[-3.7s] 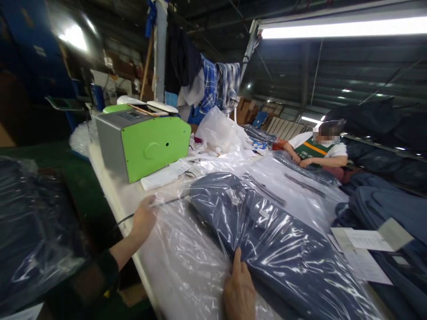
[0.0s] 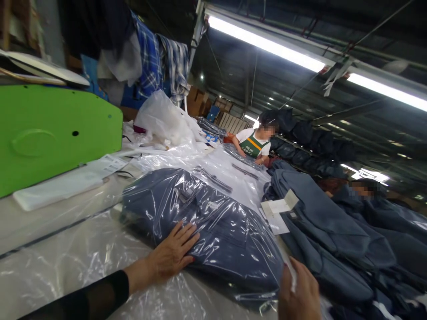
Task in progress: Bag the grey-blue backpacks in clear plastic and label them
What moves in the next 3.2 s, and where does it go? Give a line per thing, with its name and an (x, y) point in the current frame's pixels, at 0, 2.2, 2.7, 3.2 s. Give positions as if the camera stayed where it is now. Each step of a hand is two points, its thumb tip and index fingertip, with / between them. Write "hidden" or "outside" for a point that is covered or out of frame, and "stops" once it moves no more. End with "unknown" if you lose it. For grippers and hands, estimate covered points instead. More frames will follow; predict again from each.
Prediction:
grey-blue backpack in clear plastic bag: (204, 233) (195, 230) (197, 225) (205, 239)
right hand: (285, 266)/(288, 258) (183, 273)/(188, 252) (182, 269)/(189, 251) (191, 263)/(190, 249)

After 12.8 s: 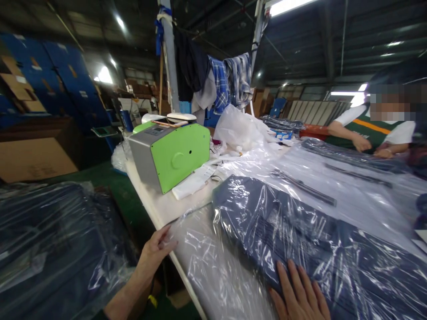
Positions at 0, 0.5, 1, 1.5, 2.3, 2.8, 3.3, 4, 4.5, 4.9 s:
grey-blue backpack in clear plastic bag: (304, 253) (315, 263) (323, 278) (280, 247) (290, 255) (282, 253) (294, 263) (296, 264) (297, 265) (300, 268)
left hand: (174, 240)/(172, 228) (154, 237)/(156, 237) (214, 260)/(228, 240) (294, 315)/(307, 288) (299, 316)/(322, 298) (292, 315)/(307, 288) (295, 319)/(309, 289) outside/(309, 288) outside/(309, 288) (287, 299)/(300, 292)

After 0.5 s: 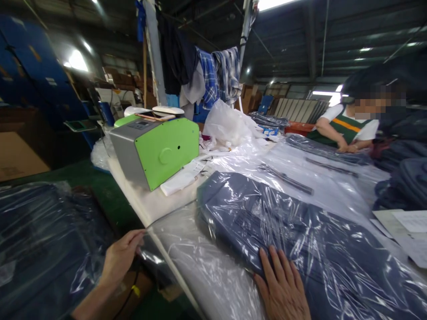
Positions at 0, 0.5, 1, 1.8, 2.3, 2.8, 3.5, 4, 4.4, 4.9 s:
grey-blue backpack in clear plastic bag: (294, 244) (300, 256) (265, 233) (273, 240) (267, 238) (276, 246) (278, 247) (279, 248) (281, 250) (283, 253)
left hand: (143, 234)/(145, 234) (203, 249)/(216, 230) (275, 291)/(287, 267) (280, 291)/(298, 273) (274, 291)/(287, 267) (276, 294)/(288, 267) (279, 295)/(288, 266) (279, 297)/(289, 266) (270, 277)/(281, 270) (270, 283)/(271, 285)
right hand: (259, 276)/(264, 251) (258, 273)/(261, 251) outside/(323, 310) unknown

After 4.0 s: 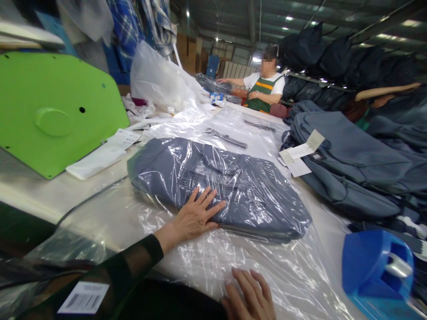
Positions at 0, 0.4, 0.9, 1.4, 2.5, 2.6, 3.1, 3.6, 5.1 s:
grey-blue backpack in clear plastic bag: (217, 192) (217, 193) (218, 194) (220, 190) (226, 185) (227, 184) (226, 181) (225, 181) (203, 184)
left hand: (219, 225)/(225, 202) (211, 216)/(220, 207) (212, 220)/(214, 221) (208, 197)/(211, 201) (156, 176)/(157, 178) (158, 173)/(155, 175) (153, 172)/(148, 176) (137, 170)/(144, 177) (222, 194)/(219, 194)
right hand: (230, 293)/(227, 287) (222, 279)/(215, 280) (230, 252)/(219, 250) (230, 192)/(228, 195) (228, 190)/(230, 197) (228, 190)/(231, 197) (228, 191)/(231, 198) (228, 192)/(230, 199) (228, 192)/(227, 194)

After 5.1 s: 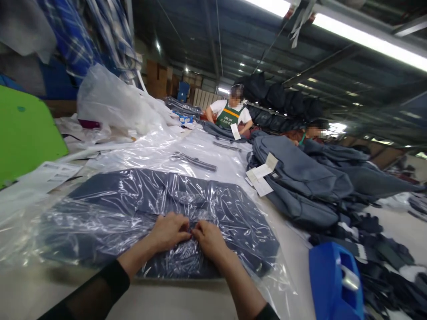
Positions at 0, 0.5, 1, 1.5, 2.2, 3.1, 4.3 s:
grey-blue backpack in clear plastic bag: (163, 226) (159, 224) (161, 225) (162, 228) (162, 224) (161, 224) (173, 219)
left hand: (187, 234)/(184, 235) (187, 232)/(181, 236) (187, 231)/(180, 235) (187, 231)/(178, 235) (186, 225)/(176, 234) (187, 227)/(182, 234) (184, 228)/(183, 235)
right hand: (194, 231)/(193, 233) (232, 283)/(237, 257) (238, 317)/(248, 285) unknown

